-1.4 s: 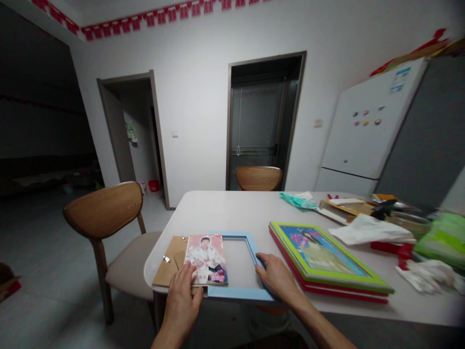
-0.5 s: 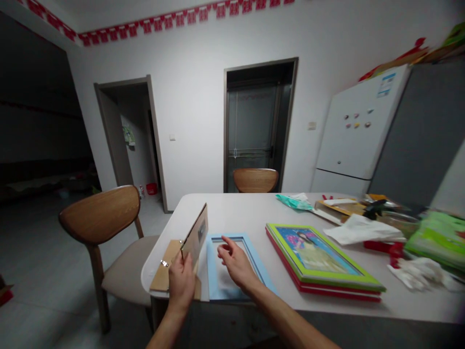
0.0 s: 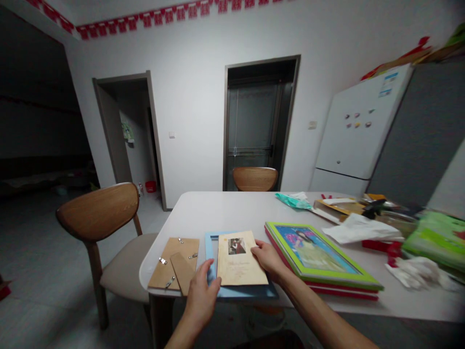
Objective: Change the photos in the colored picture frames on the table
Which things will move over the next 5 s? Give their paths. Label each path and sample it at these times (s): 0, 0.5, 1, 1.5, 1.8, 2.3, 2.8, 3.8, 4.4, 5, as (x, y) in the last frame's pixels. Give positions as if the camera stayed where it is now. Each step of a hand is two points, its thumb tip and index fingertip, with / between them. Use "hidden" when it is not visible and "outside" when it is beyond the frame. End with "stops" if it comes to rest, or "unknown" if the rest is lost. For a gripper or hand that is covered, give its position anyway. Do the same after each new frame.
light blue picture frame: (237, 266) (235, 267) (232, 264) (233, 263) (233, 263) (233, 263) (228, 260) stops
brown backing board with stand: (176, 264) (176, 264) (176, 264) (176, 260) (178, 257) (231, 263) (231, 258) (221, 258) stops
left hand: (217, 276)/(212, 259) (223, 301)/(229, 289) (222, 303)/(226, 280) (162, 293)/(162, 273) (177, 285)/(175, 266) (227, 285)/(228, 278) (225, 298)/(226, 285) (218, 296)/(218, 273) stops
right hand: (252, 251)/(244, 240) (243, 248)/(240, 244) (238, 253)/(242, 243) (179, 298)/(183, 277) (197, 280)/(189, 264) (255, 278)/(246, 265) (244, 278)/(235, 275) (227, 299)/(224, 288) (227, 299)/(223, 288) (236, 279)/(229, 268)

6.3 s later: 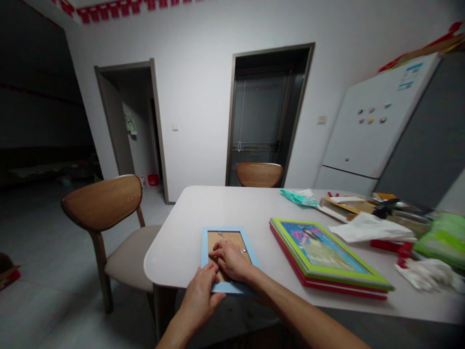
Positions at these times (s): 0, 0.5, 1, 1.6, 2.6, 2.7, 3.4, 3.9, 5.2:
light blue picture frame: (228, 258) (231, 262) (228, 264) (227, 248) (328, 245) (327, 246) (226, 216) stops
pink portrait photo: hidden hidden hidden hidden (327, 241) (327, 242) (226, 213) stops
brown backing board with stand: (228, 253) (228, 260) (227, 262) (229, 244) hidden hidden hidden hidden hidden
green picture frame: (322, 250) (322, 250) (322, 250) (322, 250) (329, 273) (328, 277) (227, 237) (225, 216) (225, 216)
red picture frame: (320, 287) (320, 287) (320, 287) (320, 287) (335, 284) (333, 286) (227, 242) (223, 233) (223, 233)
left hand: (221, 296)/(221, 268) (221, 300)/(221, 271) (222, 306)/(220, 276) (233, 279)/(233, 262) (315, 279)/(304, 250) (314, 284)/(302, 253) (214, 239)/(212, 228) (211, 223)/(198, 205) (212, 233)/(215, 240)
right hand: (216, 256)/(211, 261) (224, 236)/(222, 238) (222, 235)/(224, 236) (255, 249)/(246, 247) (354, 246)/(344, 243) (359, 251)/(345, 252) (241, 221)/(237, 220) (236, 216)/(241, 190) (225, 240)/(222, 230)

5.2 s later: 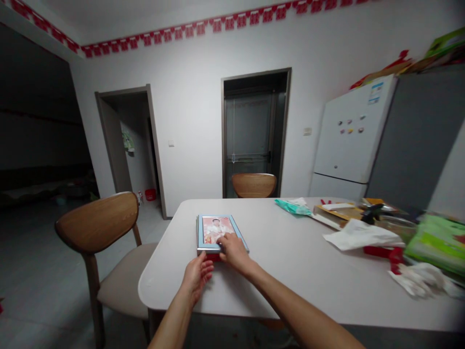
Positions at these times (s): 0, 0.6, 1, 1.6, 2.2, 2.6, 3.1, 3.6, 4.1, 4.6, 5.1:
light blue picture frame: (220, 233) (251, 275) (237, 306) (233, 295) (232, 294) (229, 294) (229, 294) (228, 293) (228, 294) (228, 293) (229, 334)
brown backing board with stand: hidden (244, 277) (237, 304) (231, 290) (229, 291) (226, 292) (226, 293) (225, 291) (226, 290) (225, 290) (207, 282)
left hand: (207, 249)/(210, 256) (258, 327)/(257, 286) outside/(272, 329) (249, 328)/(250, 301) (211, 299)/(207, 274) (211, 296)/(206, 273) (209, 296)/(205, 274) (207, 297)/(206, 274) (207, 296)/(205, 273) (208, 294)/(206, 274) (187, 272)/(187, 263)
right hand: (220, 254)/(217, 245) (268, 242)/(263, 229) (258, 274)/(250, 261) (253, 278)/(245, 266) (247, 271)/(241, 267) (220, 263)/(218, 262) (218, 270)/(215, 259) (217, 283)/(213, 280) (236, 316)/(233, 312) (233, 293)/(227, 277) (227, 272)/(224, 260)

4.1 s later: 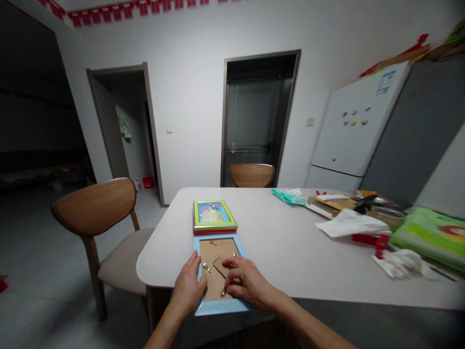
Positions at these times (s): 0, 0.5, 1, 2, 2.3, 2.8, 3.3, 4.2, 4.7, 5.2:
light blue picture frame: (222, 273) (222, 273) (222, 308) (230, 274) (231, 273) (239, 264) (249, 270) (247, 271) (249, 275) (249, 275)
pink portrait photo: hidden hidden hidden (226, 268) (229, 270) (228, 254) (206, 263) (207, 266) (215, 246) (249, 267)
brown backing board with stand: (220, 269) (220, 269) (202, 262) (179, 267) (169, 267) (165, 268) stops
left hand: (202, 275)/(201, 256) (203, 274)/(201, 256) (183, 254)/(183, 246) (173, 267)/(173, 252) (184, 288)/(190, 268) (253, 291)/(246, 254) (190, 272)/(188, 259) (204, 305)/(214, 275) (201, 255)/(205, 248) (232, 307)/(226, 274)
right hand: (229, 292)/(226, 289) (227, 273)/(221, 259) (222, 254)/(220, 243) (240, 264)/(233, 257) (251, 261)/(248, 246) (249, 246)/(252, 227) (269, 254)/(266, 243) (264, 253)/(262, 249) (233, 254)/(225, 255) (260, 254)/(248, 243)

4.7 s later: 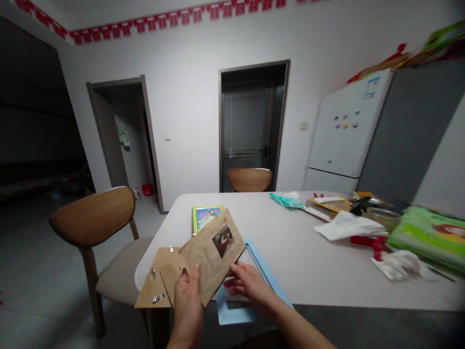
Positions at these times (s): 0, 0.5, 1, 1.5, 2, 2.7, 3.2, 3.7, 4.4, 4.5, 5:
light blue picture frame: (251, 282) (251, 282) (241, 279) (243, 278) (243, 278) (235, 276) stops
pink portrait photo: (213, 254) (248, 275) (240, 277) (242, 273) (242, 273) hidden hidden hidden hidden hidden hidden
brown backing board with stand: (159, 277) (159, 277) (159, 277) (169, 277) (179, 274) (234, 274) (225, 274) (227, 275) stops
left hand: (199, 264)/(204, 256) (232, 317)/(226, 282) (234, 331)/(237, 300) (165, 314)/(167, 280) (178, 309)/(179, 286) (235, 316)/(233, 292) (227, 330)/(223, 303) (226, 329)/(223, 297) (227, 329)/(222, 304) stops
right hand: (232, 262)/(224, 263) (259, 261)/(248, 250) (251, 258)/(251, 257) (215, 272)/(212, 265) (200, 294)/(192, 275) (253, 291)/(241, 280) (240, 310)/(235, 309) (247, 330)/(232, 306) (248, 270)/(242, 269) (249, 269)/(243, 268) (253, 268)/(247, 267)

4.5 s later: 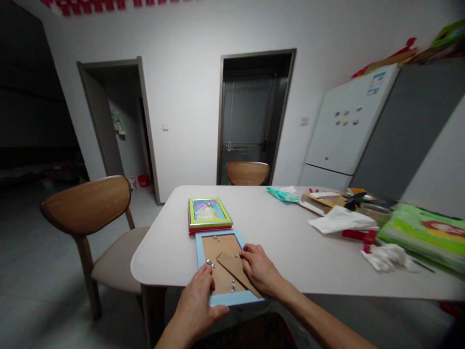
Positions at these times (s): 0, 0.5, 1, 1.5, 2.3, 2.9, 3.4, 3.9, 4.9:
light blue picture frame: (226, 266) (228, 267) (230, 269) (227, 266) (225, 267) (224, 270) (229, 270) (242, 247) (280, 249)
brown backing board with stand: (225, 264) (226, 265) (228, 266) (226, 263) (224, 261) (223, 269) (226, 269) (234, 235) hidden
left hand: (222, 313)/(217, 291) (224, 313)/(218, 291) (222, 315)/(217, 290) (221, 315)/(216, 292) (220, 315)/(213, 295) (221, 322)/(217, 300) (227, 326)/(227, 293) (247, 285)/(237, 267) (234, 260)/(230, 240)
right hand: (244, 259)/(238, 257) (248, 257)/(242, 257) (246, 258)/(243, 260) (248, 255)/(244, 256) (210, 266)/(208, 271) (216, 239)/(216, 241) (225, 234)/(223, 236) (237, 254)/(227, 250) (284, 234)/(278, 228)

